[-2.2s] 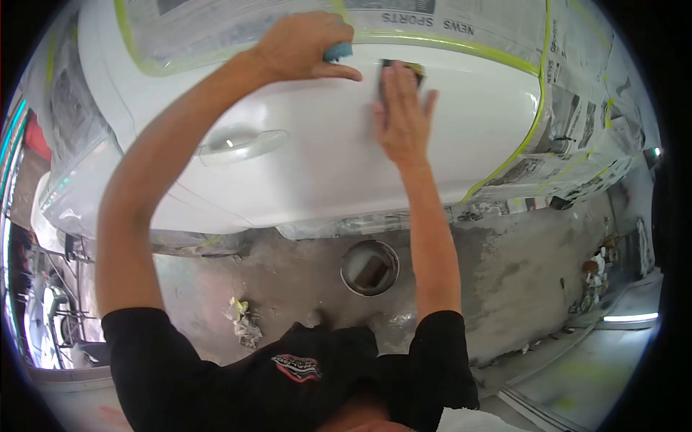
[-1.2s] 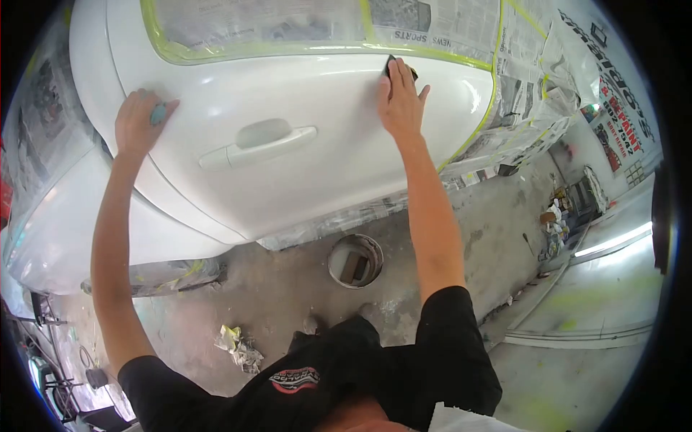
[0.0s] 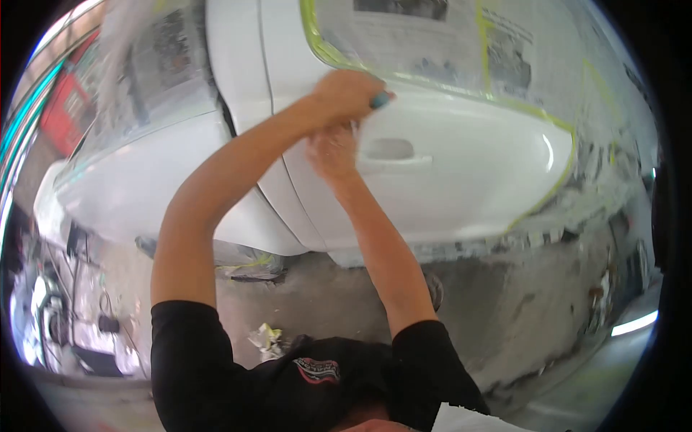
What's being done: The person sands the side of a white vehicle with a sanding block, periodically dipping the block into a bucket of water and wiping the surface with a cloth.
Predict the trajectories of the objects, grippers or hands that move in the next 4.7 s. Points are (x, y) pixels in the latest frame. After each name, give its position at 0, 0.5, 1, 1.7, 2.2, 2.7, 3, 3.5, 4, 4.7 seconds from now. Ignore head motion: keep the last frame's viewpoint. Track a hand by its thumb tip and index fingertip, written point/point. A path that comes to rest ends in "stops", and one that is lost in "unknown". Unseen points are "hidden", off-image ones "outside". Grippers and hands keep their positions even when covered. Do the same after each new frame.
black sanding block: (344, 127) (281, 114) (325, 100) (356, 98) (350, 105) (329, 95) (306, 92) (347, 103) (434, 136) (348, 140)
small blue cloth: (379, 100) (226, 100) stops
left hand: (371, 103)/(374, 96) (241, 96)/(233, 92) (240, 96)/(237, 84) (239, 94)/(236, 84) (238, 94)/(235, 83) (235, 95)/(231, 84) (237, 95)/(232, 90) (236, 94)/(233, 84) (238, 93)/(237, 82) (237, 96)/(240, 83)
right hand: (309, 128)/(313, 109) (272, 129)/(284, 105) (318, 113)/(332, 91) (335, 103)/(364, 85) (342, 116)/(362, 92) (313, 124)/(317, 93) (306, 125)/(292, 95) (348, 126)/(351, 99) (414, 146)/(431, 133) (338, 146)/(351, 126)

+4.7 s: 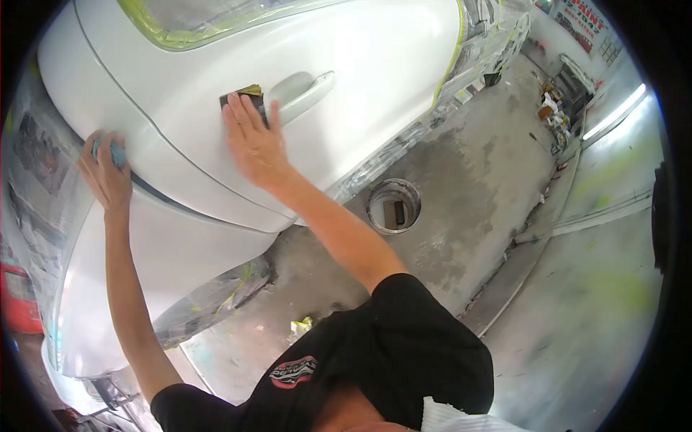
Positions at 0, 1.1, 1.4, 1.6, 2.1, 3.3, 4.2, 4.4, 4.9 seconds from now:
black sanding block: (244, 107) (252, 95) (204, 171) (216, 192) (249, 162) (320, 53) (361, 47) (348, 99) (341, 63)
small blue cloth: (114, 153) (112, 157) (155, 196) (174, 195) (217, 151) (74, 93) (69, 101) (65, 106) (57, 114)
left hand: (118, 146)/(112, 131) (121, 143)/(113, 132) (169, 183)/(163, 164) (182, 190)/(190, 179) (215, 151)/(233, 136) (83, 75)/(75, 65) (77, 81)/(70, 76) (71, 85)/(65, 82) (66, 89)/(57, 89)
right hand: (239, 119)/(239, 92) (254, 97)/(257, 83) (223, 157)/(221, 147) (225, 180)/(243, 154) (240, 182)/(252, 142) (302, 50)/(337, 56) (345, 60)/(357, 39) (333, 110)/(341, 86) (330, 92)/(333, 66)

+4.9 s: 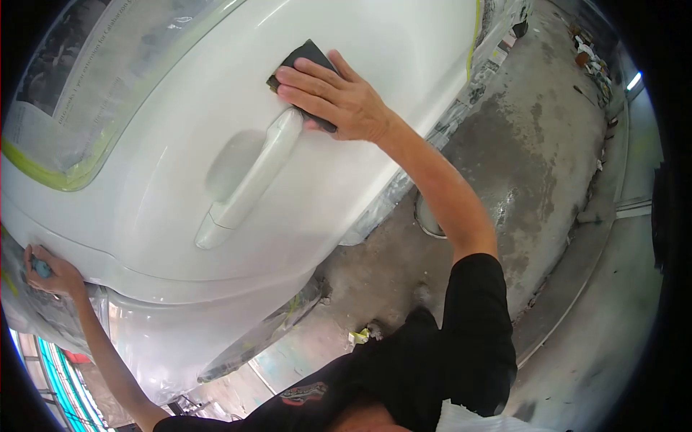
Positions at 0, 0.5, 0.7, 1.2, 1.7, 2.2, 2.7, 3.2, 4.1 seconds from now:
black sanding block: (306, 82) (318, 147) (268, 229) (270, 210) (236, 247) (221, 292) (193, 273) (144, 277) (201, 288)
small blue cloth: (41, 267) (41, 265) (42, 262) (41, 244) (41, 231) (43, 244) hidden hidden (41, 247)
left hand: (36, 245)/(30, 245) (36, 242)/(30, 244) (38, 242)/(33, 242) (40, 228)/(34, 224) (44, 220)/(37, 217) (41, 236)/(33, 228) (37, 269)/(36, 258) (36, 262)/(34, 255) (43, 234)/(33, 231)
right hand: (309, 128)/(288, 96) (281, 176)/(295, 139) (256, 235)/(259, 207) (243, 232)/(264, 201) (217, 260)/(227, 235) (205, 305)/(210, 272) (183, 292)/(176, 278) (160, 302)/(138, 283) (209, 309)/(197, 287)

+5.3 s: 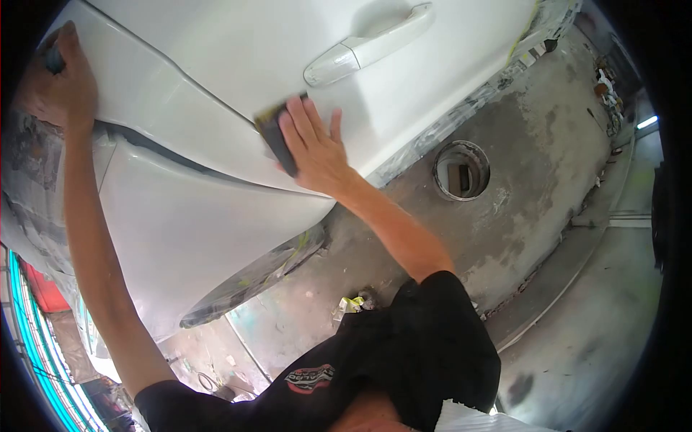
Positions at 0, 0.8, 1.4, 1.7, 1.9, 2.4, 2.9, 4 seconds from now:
black sanding block: (284, 132) (323, 13) (245, 54) (214, 70) outside outside (218, 90) (243, 73)
small blue cloth: (54, 58) (63, 46) (63, 48) (66, 47) (64, 48) (65, 48) (53, 67) (64, 50)
right hand: (270, 151)/(283, 102) (260, 43)/(330, 21) (218, 77)/(270, 24) (217, 68)/(264, 15) (243, 26)/outside outside (227, 126)/(213, 78) (229, 83)/(266, 27)

